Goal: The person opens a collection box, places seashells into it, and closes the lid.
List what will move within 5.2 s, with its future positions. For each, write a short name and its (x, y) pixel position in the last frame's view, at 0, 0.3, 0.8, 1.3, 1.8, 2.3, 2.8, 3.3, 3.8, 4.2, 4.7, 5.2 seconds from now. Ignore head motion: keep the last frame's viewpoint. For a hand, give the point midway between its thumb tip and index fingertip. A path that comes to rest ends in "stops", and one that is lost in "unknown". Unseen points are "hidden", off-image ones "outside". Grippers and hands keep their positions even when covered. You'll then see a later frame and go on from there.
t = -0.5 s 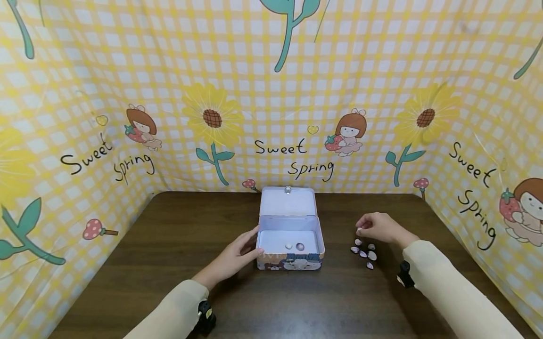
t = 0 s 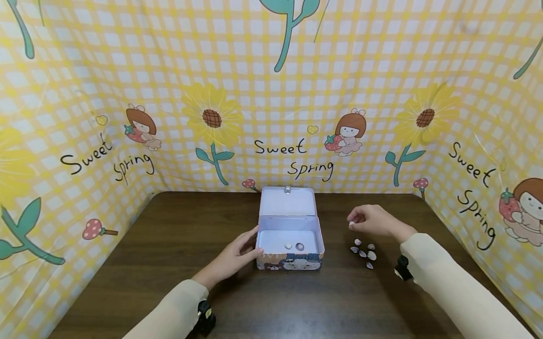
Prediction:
small white seashell: (351, 224) (342, 220) (322, 219) (303, 218) (290, 218) (279, 220) (275, 227) (274, 232) (288, 240) stops
right hand: (338, 223) (329, 220) (311, 219) (291, 218) (279, 219) (268, 221) (265, 227) (265, 232) (267, 233) (267, 232) (275, 228) (289, 228)

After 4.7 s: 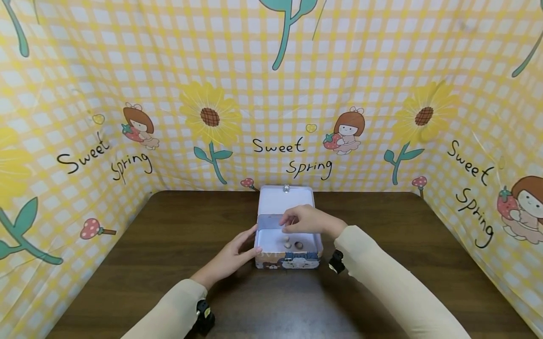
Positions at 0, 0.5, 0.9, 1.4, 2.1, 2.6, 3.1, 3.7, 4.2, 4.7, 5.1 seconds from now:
small white and purple seashell: (356, 241) (356, 241) (356, 241) (356, 241) (356, 241) (355, 241) (356, 239) (355, 240) (355, 239) (351, 232) (344, 225)
right hand: (273, 227) (287, 227) (300, 228) (323, 230) (341, 237) (344, 241) (344, 240) (344, 240) (342, 239) (338, 232) (332, 225)

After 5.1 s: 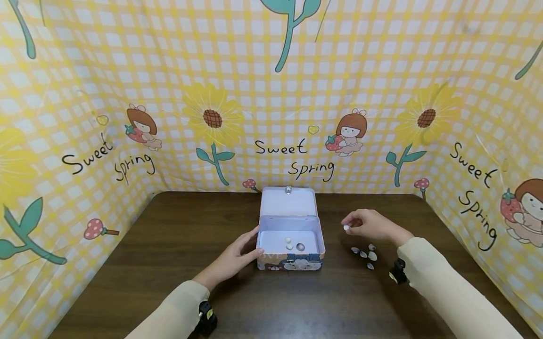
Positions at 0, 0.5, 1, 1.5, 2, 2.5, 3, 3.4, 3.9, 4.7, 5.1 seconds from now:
small white and purple seashell: (346, 227) (329, 220) (307, 216) (290, 218) (278, 222) (274, 227) (274, 231) (275, 233) (282, 247) stops
right hand: (334, 227) (316, 221) (296, 216) (280, 218) (269, 221) (264, 227) (265, 231) (267, 233) (267, 233) (272, 229) (280, 225)

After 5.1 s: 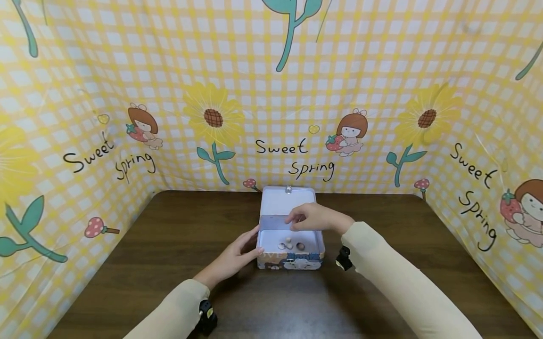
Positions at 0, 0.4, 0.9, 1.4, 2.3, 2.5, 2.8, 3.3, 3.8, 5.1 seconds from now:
small pale lilac seashell: hidden hidden (355, 250) (355, 250) (355, 250) (354, 250) (354, 250) (354, 250) (354, 249) (347, 232)
right hand: (280, 225) (294, 215) (312, 219) (328, 228) (341, 247) (341, 248) (342, 249) (342, 250) (342, 250) (336, 232)

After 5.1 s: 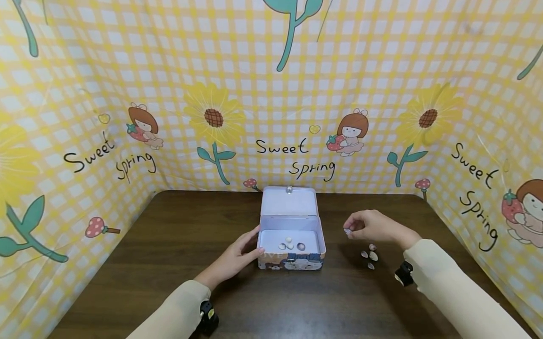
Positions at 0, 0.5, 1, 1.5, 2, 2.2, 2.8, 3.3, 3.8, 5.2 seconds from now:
small pale lilac seashell: (348, 232) (338, 225) (317, 221) (297, 220) (284, 220) (280, 222) (277, 226) (275, 228) (267, 235) (267, 235)
right hand: (336, 232) (327, 227) (308, 223) (288, 221) (274, 222) (271, 222) (268, 226) (267, 228) (268, 227) (299, 223)

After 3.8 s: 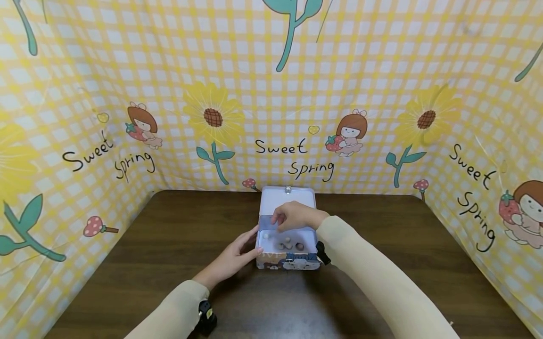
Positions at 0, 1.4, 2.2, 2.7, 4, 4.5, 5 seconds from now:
right hand: (267, 227) (297, 223) (335, 230) (353, 239) (358, 246) stops

